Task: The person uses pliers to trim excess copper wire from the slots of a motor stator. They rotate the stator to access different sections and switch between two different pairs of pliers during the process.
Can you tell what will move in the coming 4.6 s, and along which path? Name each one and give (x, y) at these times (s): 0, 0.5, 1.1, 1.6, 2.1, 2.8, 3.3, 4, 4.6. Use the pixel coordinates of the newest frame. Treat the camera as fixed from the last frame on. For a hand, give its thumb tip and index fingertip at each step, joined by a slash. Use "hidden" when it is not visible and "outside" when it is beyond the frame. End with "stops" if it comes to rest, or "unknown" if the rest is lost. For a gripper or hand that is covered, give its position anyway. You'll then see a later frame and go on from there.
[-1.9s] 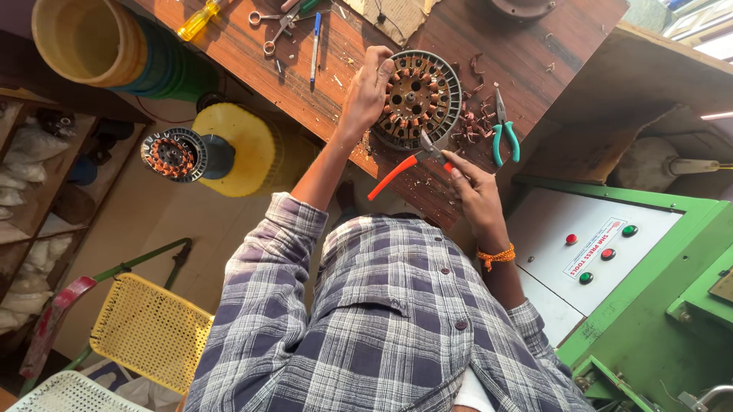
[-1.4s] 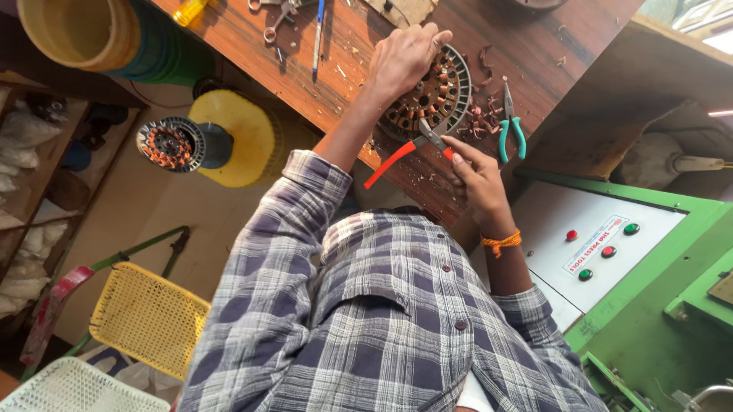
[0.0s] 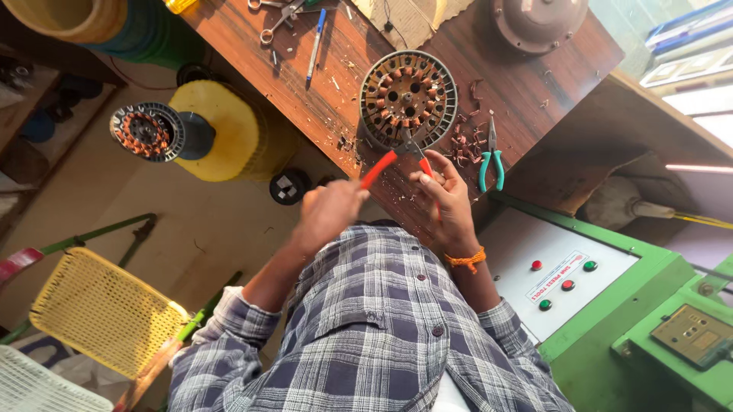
red-handled cutting pliers: (408, 149) (422, 138) (423, 132) (451, 148) (462, 130) (417, 127) (402, 151) (396, 150) (414, 144)
motor stator with cut copper windings: (408, 100) (408, 100) (425, 80) (421, 84) (415, 82) (415, 82) (408, 104) (410, 110) (410, 110)
left hand: (368, 194)/(364, 195) (403, 157)/(395, 164) (447, 16)/(441, 21) (458, 20)/(457, 5) (443, 133)/(454, 164) (426, 13)/(414, 13) (439, 63)/(429, 59) (433, 55)/(427, 45) (396, 200)/(385, 200)
right hand: (421, 178)/(424, 153) (417, 154)/(394, 165) (403, 162)/(409, 168) (438, 166)/(425, 173) (471, 142)/(474, 123) (437, 143)/(433, 131) (424, 165)/(421, 173) (419, 169)/(409, 179) (413, 160)/(395, 165)

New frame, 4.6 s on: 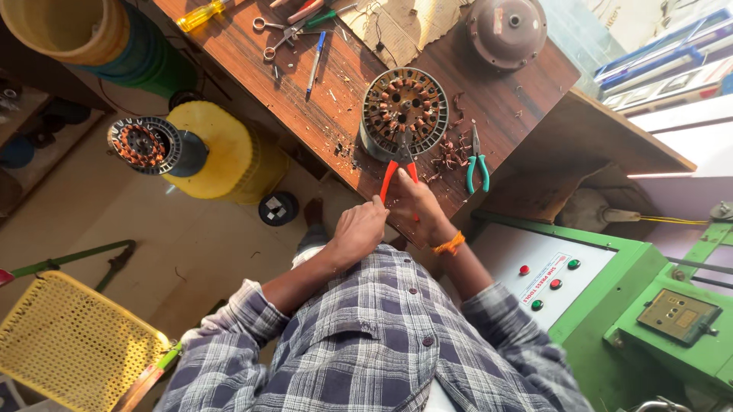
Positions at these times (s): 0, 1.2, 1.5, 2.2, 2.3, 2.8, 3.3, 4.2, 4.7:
red-handled cutting pliers: (403, 158) (418, 174) (419, 188) (451, 157) (442, 162) (413, 158) (403, 171) (394, 161) (409, 160)
motor stator with cut copper windings: (404, 110) (412, 116) (409, 113) (409, 110) (409, 110) (409, 110) (404, 129) (409, 111) (409, 111)
left hand: (387, 211)/(377, 212) (430, 61)/(420, 78) (430, 48)/(427, 53) (425, 168)/(417, 197) (418, 169)/(404, 197) (407, 61)/(393, 73) (432, 83)/(412, 92) (381, 98)/(367, 104) (385, 210)/(377, 215)
right hand: (402, 172)/(385, 178) (405, 192)/(410, 198) (417, 194)/(407, 200) (462, 171)/(462, 158) (454, 175)/(452, 161) (430, 171)/(422, 167) (413, 185)/(422, 196) (418, 174)/(401, 175) (420, 174)/(418, 166)

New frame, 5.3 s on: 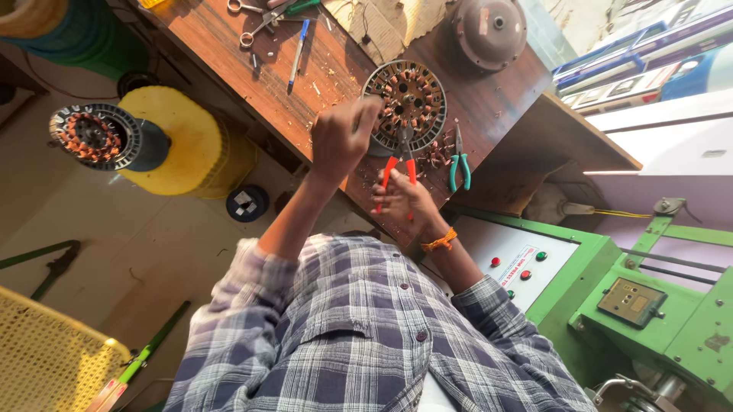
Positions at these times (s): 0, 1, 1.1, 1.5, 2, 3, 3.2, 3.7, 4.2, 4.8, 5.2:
red-handled cutting pliers: (402, 154) (403, 181) (406, 180) (447, 163) (486, 147) (403, 164) (395, 158) (389, 167) (382, 163) (389, 145) (394, 163)
motor stator with cut copper windings: (404, 105) (403, 120) (402, 121) (400, 107) (400, 107) (400, 107) (400, 107) (388, 127) (383, 125) (398, 113) (398, 113)
left hand: (375, 105)/(378, 104) (426, 78)/(416, 70) (421, 77)/(413, 69) (394, 81)/(393, 82) (436, 161)/(452, 160) (388, 82)/(383, 91) (421, 36)/(408, 40) (426, 92)/(406, 91) (419, 86)/(410, 86) (341, 174)/(328, 180) (371, 220)/(368, 221)
right hand: (396, 171)/(381, 178) (394, 207)/(391, 206) (403, 193)/(396, 189) (433, 173)/(412, 180) (499, 168)/(491, 150) (424, 179)/(413, 174) (417, 172)/(405, 171) (413, 176)/(405, 171) (397, 176)/(403, 171) (403, 181)/(409, 159) (403, 178)/(371, 190)

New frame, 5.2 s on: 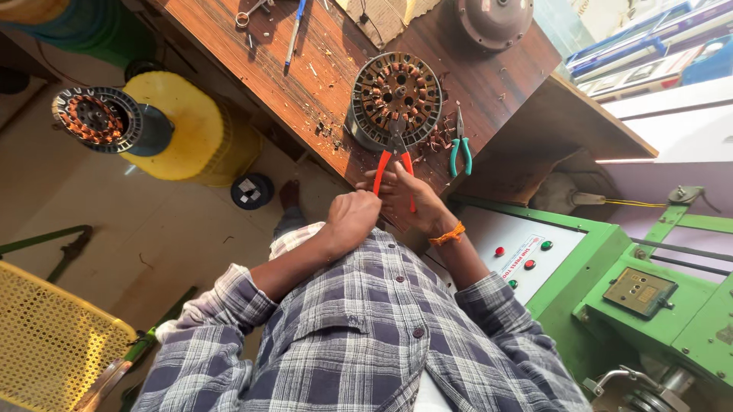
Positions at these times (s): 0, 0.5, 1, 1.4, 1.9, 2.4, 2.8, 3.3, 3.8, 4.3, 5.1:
red-handled cutting pliers: (396, 149) (395, 142) (395, 156) (403, 162) (412, 167) (435, 145) (416, 153) (398, 142) (393, 166) (384, 151) (395, 138)
motor stator with cut copper windings: (397, 100) (397, 100) (395, 104) (393, 106) (395, 96) (395, 96) (395, 96) (394, 98) (389, 121) (384, 111) (399, 89)
left hand: (373, 207)/(369, 209) (405, 43)/(398, 39) (411, 54)/(407, 46) (408, 55)/(403, 47) (388, 41)/(386, 33) (418, 159)/(426, 184) (394, 159)/(380, 174) (426, 41)/(404, 50) (418, 83)/(399, 86) (420, 73)/(401, 68) (376, 196)/(372, 197)
right hand: (404, 164)/(372, 177) (387, 165)/(373, 171) (384, 180)/(384, 189) (395, 192)/(400, 201) (407, 180)/(397, 186) (444, 162)/(447, 144) (434, 172)/(430, 156) (416, 157)/(411, 145) (411, 177)/(421, 155) (404, 168)/(396, 151) (403, 152)/(389, 154)

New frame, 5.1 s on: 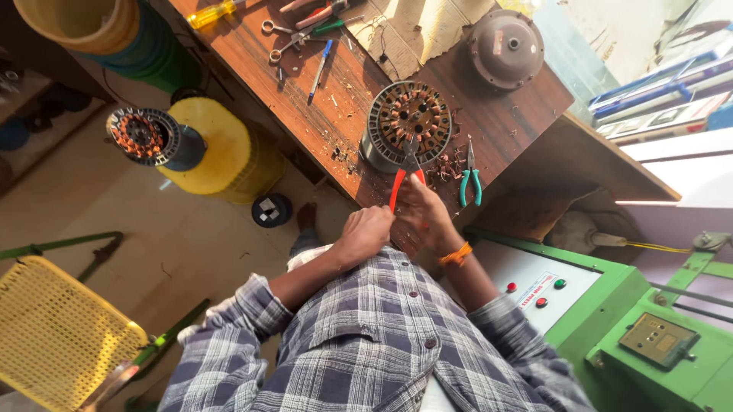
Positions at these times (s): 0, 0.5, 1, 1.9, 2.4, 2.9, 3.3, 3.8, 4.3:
red-handled cutting pliers: (410, 167) (416, 169) (421, 167) (403, 169) (416, 193) (486, 205) (467, 195) (407, 185) (398, 177)
motor stator with cut copper windings: (409, 124) (409, 124) (409, 124) (398, 126) (397, 132) (409, 132) (409, 132) (409, 132) (405, 138)
left hand: (388, 222)/(384, 222) (430, 212)/(397, 162) (401, 171)/(389, 137) (412, 73)/(402, 88) (417, 78)/(409, 80) (447, 217)/(450, 227) (452, 213)/(460, 223) (415, 134)/(410, 114) (419, 146)/(444, 112)
right hand: (416, 181)/(403, 182) (408, 187)/(388, 191) (409, 179)/(399, 184) (398, 190)/(399, 201) (409, 200)/(388, 212) (487, 222)/(471, 231) (479, 207)/(469, 200) (424, 204)/(415, 195) (414, 198)/(406, 190)

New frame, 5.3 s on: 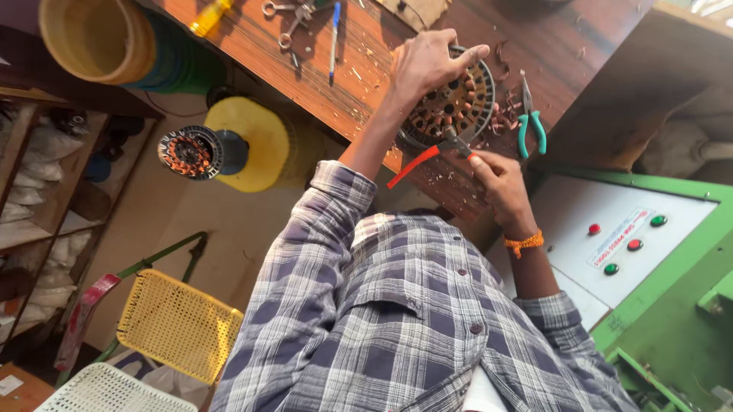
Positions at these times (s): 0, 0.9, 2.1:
red-handled cutting pliers: (451, 147) (441, 143) (452, 132)
motor stator with cut copper windings: (447, 97) (439, 99) (441, 82)
left hand: (486, 49)/(451, 50) (483, 66)/(453, 42) (423, 65)/(419, 67)
right hand: (473, 160)/(464, 156) (465, 157)/(461, 150) (453, 155)/(432, 163)

